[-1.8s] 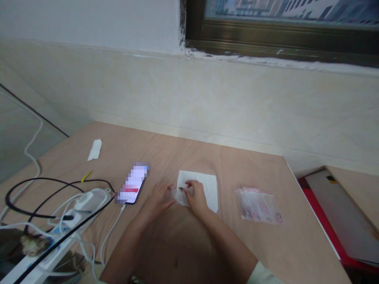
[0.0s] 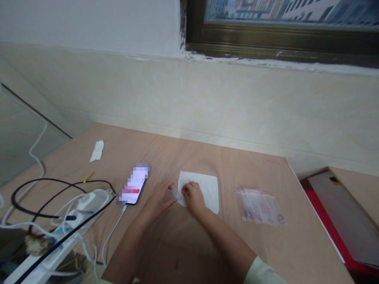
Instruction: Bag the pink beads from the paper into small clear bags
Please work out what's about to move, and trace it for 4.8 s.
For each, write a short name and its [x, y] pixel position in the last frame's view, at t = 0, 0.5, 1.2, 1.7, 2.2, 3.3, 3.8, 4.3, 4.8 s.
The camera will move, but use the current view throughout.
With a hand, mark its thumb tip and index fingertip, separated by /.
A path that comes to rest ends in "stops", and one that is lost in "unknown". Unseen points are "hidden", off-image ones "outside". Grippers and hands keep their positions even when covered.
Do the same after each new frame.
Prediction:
small clear zip bag: [178, 193] [176, 193] [194, 210] [194, 212] [198, 221] [275, 206] [275, 211] stops
bunch of pink beads: hidden hidden [188, 222] [195, 227] [203, 233] hidden hidden hidden hidden
left hand: [174, 199]/[174, 185] [180, 197]/[177, 186] [187, 209]/[188, 210] [190, 211]/[191, 214] [193, 211]/[193, 217] [168, 207]/[168, 209] [166, 210]/[167, 215] stops
right hand: [185, 191]/[182, 191] [181, 196]/[178, 195] [205, 204]/[205, 207] [200, 209]/[201, 212] [199, 211]/[202, 215] [290, 211]/[289, 214] [245, 218]/[240, 223] [228, 218]/[227, 222] [227, 219]/[226, 220]

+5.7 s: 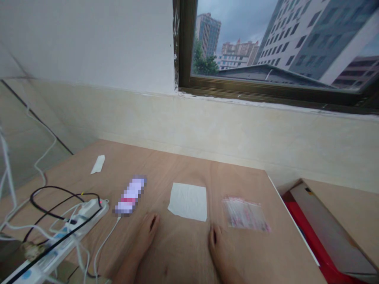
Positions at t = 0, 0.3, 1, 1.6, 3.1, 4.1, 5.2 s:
small clear zip bag: [255, 217] [255, 217] [255, 217] [255, 217] [255, 217] [252, 213] [180, 219]
left hand: [158, 217]/[159, 222] [159, 218]/[160, 221] [159, 219]/[160, 221] [159, 218]/[160, 221] [160, 218]/[160, 222] [164, 213]/[164, 215] [181, 221]/[178, 225]
right hand: [212, 230]/[211, 229] [212, 229]/[211, 230] [214, 227]/[212, 232] [214, 226]/[212, 231] [214, 226]/[211, 232] [262, 223]/[259, 221] [180, 216]/[182, 225]

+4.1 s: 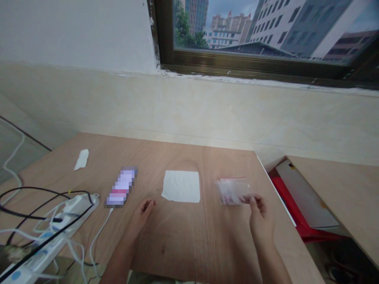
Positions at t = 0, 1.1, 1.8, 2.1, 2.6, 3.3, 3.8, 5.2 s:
small clear zip bag: [240, 191] [172, 204] [174, 202] [175, 198] [169, 190] [169, 188] [172, 188] [173, 182]
bunch of pink beads: hidden hidden hidden [166, 196] [160, 195] [173, 190] [178, 188] [180, 184]
left hand: [156, 201]/[157, 202] [173, 206]/[170, 210] [171, 207]/[168, 212] [165, 199]/[167, 196] [162, 190]/[162, 192] [161, 189]/[159, 192] [164, 185]/[163, 187] [164, 181]/[164, 183]
right hand: [249, 198]/[247, 197] [172, 202]/[174, 210] [177, 206]/[175, 207] [182, 198]/[176, 195] [179, 188]/[180, 189] [179, 188]/[179, 193] [180, 186]/[180, 190] [184, 181]/[184, 185]

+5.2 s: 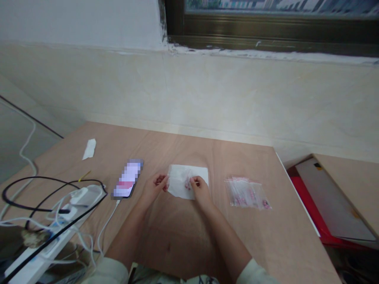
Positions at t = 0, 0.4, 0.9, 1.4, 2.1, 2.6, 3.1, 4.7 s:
small clear zip bag: [179, 180] [176, 203] [181, 203] [182, 204] [183, 206] [183, 207] [182, 210] [185, 198]
left hand: [170, 179]/[170, 181] [173, 189]/[174, 189] [177, 194]/[175, 199] [177, 195]/[174, 203] [181, 197]/[182, 202] stops
right hand: [192, 178]/[191, 183] [188, 187]/[185, 189] [188, 195]/[191, 199] [188, 193]/[190, 197] [188, 195]/[190, 199] [189, 196]/[189, 197] [188, 196]/[191, 201] [191, 192]/[193, 197]

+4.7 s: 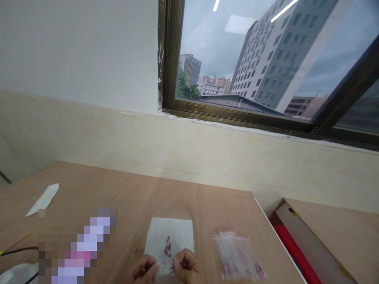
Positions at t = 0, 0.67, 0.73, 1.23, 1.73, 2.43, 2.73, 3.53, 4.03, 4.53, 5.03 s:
small clear zip bag: [165, 273] [167, 245] [176, 238] [177, 202] stops
small clear zip bag: [249, 260] [249, 260] [249, 260] [249, 260] [246, 263] outside outside [164, 277] [154, 258] [150, 256] [153, 250]
right hand: [173, 261]/[175, 270] [173, 252]/[174, 262] [175, 235]/[175, 243] [206, 215]/[209, 209] [258, 265]/[256, 263] outside outside [171, 281]/[162, 271] [171, 253]/[170, 251] [164, 257]/[164, 259] [168, 255]/[166, 262]

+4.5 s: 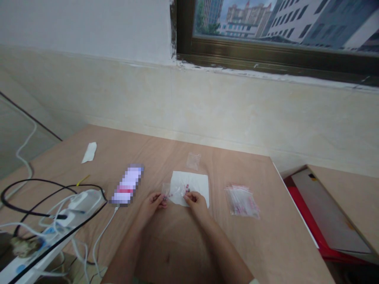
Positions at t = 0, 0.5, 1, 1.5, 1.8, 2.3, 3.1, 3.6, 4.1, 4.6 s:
small clear zip bag: [174, 194] [176, 191] [177, 190] [180, 188] stops
left hand: [166, 195]/[165, 196] [167, 194]/[164, 195] [170, 191]/[167, 191] [172, 188]/[170, 189] [174, 188]/[172, 189] [175, 186]/[172, 187] [176, 184]/[173, 186] [176, 184]/[172, 186] [173, 182]/[173, 186] [182, 184]/[179, 185]
right hand: [185, 196]/[185, 197] [188, 195]/[187, 199] [188, 195]/[187, 200] [189, 194]/[187, 199] [189, 194]/[188, 199] [189, 194]/[188, 198] [190, 193]/[188, 198] [190, 193]/[188, 197] [190, 193]/[189, 197] [189, 190]/[188, 194]

